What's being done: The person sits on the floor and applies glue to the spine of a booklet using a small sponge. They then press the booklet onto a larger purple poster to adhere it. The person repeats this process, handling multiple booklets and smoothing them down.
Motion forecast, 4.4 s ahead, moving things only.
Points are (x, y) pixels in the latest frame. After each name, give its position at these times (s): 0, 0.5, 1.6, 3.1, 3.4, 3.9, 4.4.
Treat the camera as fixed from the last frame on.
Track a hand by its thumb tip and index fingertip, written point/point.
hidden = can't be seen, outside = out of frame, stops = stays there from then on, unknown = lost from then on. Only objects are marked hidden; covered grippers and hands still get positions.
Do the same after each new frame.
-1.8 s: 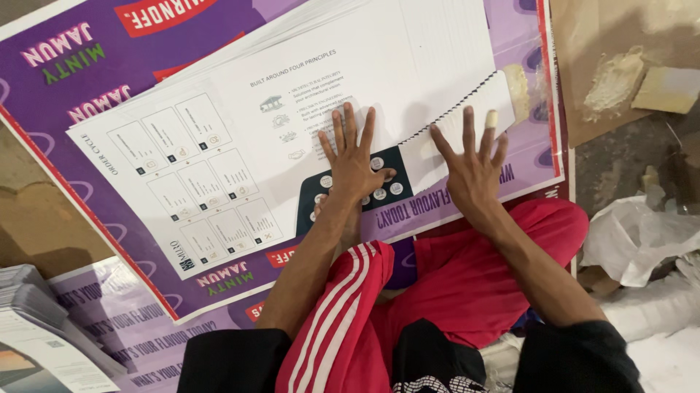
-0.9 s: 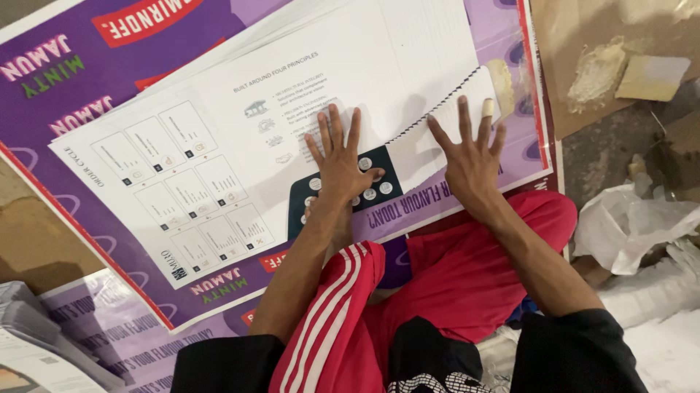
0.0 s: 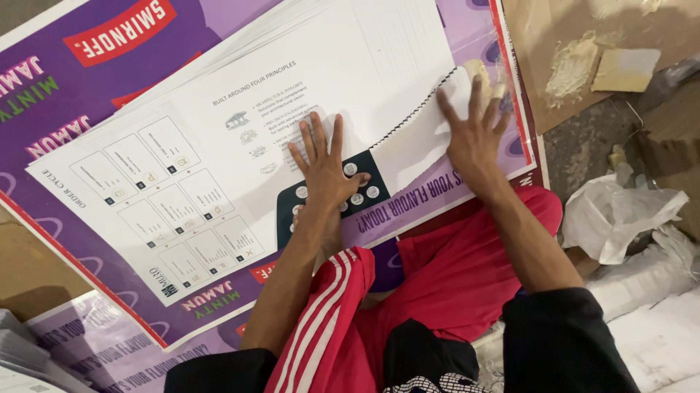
right hand: (466, 134)/(437, 93) (468, 128)/(447, 87) (421, 183)/(387, 150) (483, 114)/(460, 79) (470, 141)/(439, 109) (436, 167)/(393, 139) (486, 113)/(471, 71)

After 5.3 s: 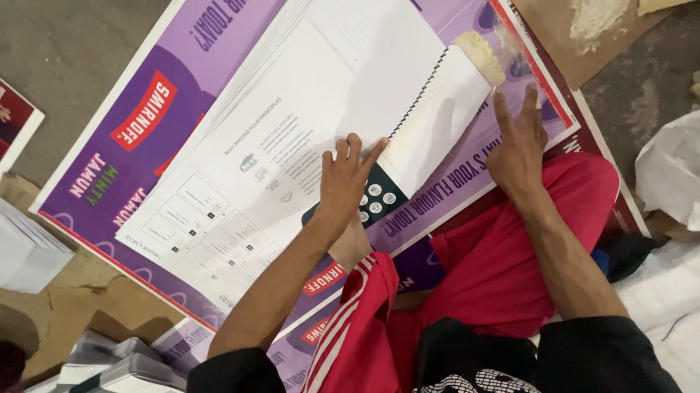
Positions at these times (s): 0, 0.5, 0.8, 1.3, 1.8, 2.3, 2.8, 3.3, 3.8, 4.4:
left hand: (350, 167)/(384, 135) (370, 146)/(399, 113) (378, 134)/(405, 105) (380, 130)/(411, 94) (379, 121)/(416, 82) (383, 92)/(427, 52) (402, 8)/outside (327, 76)/(315, 97) (352, 185)/(315, 158) (380, 177)/(324, 145)
right hand: (506, 146)/(495, 92) (498, 153)/(497, 95) (501, 151)/(499, 93) (500, 151)/(498, 94) (500, 150)/(501, 91) (501, 147)/(504, 87) (505, 143)/(510, 84) (505, 141)/(489, 89) (604, 36)/outside (536, 102)/(538, 71)

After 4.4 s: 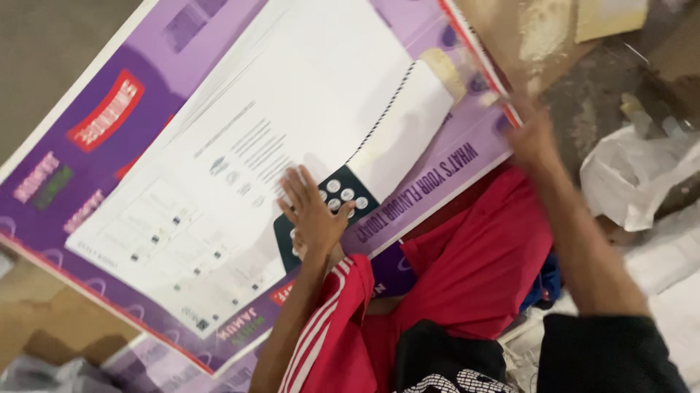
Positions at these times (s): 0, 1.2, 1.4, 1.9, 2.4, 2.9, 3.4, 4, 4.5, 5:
left hand: (354, 200)/(296, 169) (343, 199)/(293, 165) stops
right hand: (498, 127)/(498, 99) (389, 192)/(352, 167) (394, 186)/(358, 159) (419, 158)/(383, 126) (455, 132)/(419, 101) (462, 105)/(434, 71) (422, 148)/(381, 116) (434, 140)/(393, 110) (448, 131)/(419, 98) (447, 129)/(413, 102)

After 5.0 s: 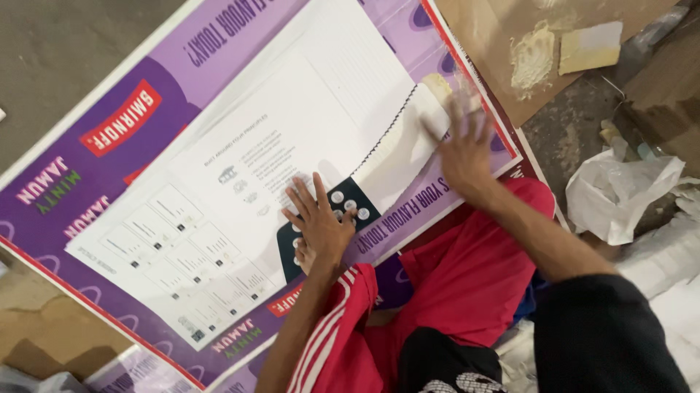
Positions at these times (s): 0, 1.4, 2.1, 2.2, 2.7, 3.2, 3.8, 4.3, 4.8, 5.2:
left hand: (354, 208)/(314, 173) (330, 196)/(317, 167) (329, 196)/(318, 167) (328, 198)/(329, 165) (345, 176)/(367, 148) (356, 157)/(380, 131) (386, 94)/(427, 61) (386, 83)/(400, 72) (271, 219)/(235, 207) (272, 223)/(229, 216)
right hand: (457, 147)/(424, 120) (422, 175)/(384, 154) (436, 167)/(402, 132) (448, 169)/(420, 129) (462, 175)/(449, 130) (461, 174)/(456, 125) (473, 172)/(497, 117) (457, 181)/(446, 131) (428, 173)/(383, 154) (433, 168)/(393, 146)

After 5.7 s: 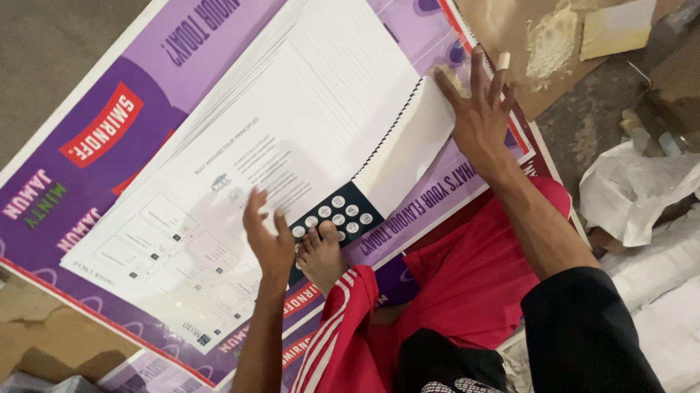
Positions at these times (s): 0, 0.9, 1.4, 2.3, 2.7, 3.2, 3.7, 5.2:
left hand: (279, 208)/(257, 187) (377, 25)/(379, 8) (334, 195)/(288, 162) (343, 212)/(269, 174) stops
right hand: (468, 108)/(440, 70) (540, 83)/(538, 52) (490, 154)/(473, 128) (439, 180)/(400, 149) (458, 158)/(423, 122) (457, 148)/(434, 113) (452, 176)/(433, 141) (440, 171)/(404, 142)

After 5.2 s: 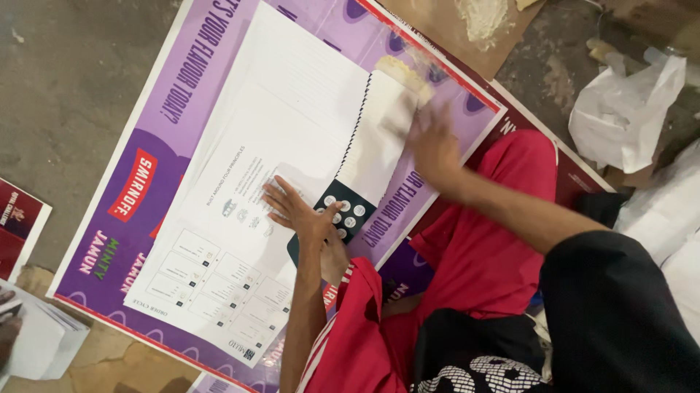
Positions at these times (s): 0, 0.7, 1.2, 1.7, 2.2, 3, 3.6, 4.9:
left hand: (344, 201)/(274, 180) (342, 201)/(275, 181) (338, 200)/(299, 181) (350, 198)/(291, 179) stops
right hand: (427, 143)/(388, 125) (432, 73)/(408, 53) (490, 26)/outside (446, 148)/(419, 121) (405, 178)/(370, 160) (398, 191)/(358, 175) (394, 194)/(355, 178) (417, 165)/(386, 138)

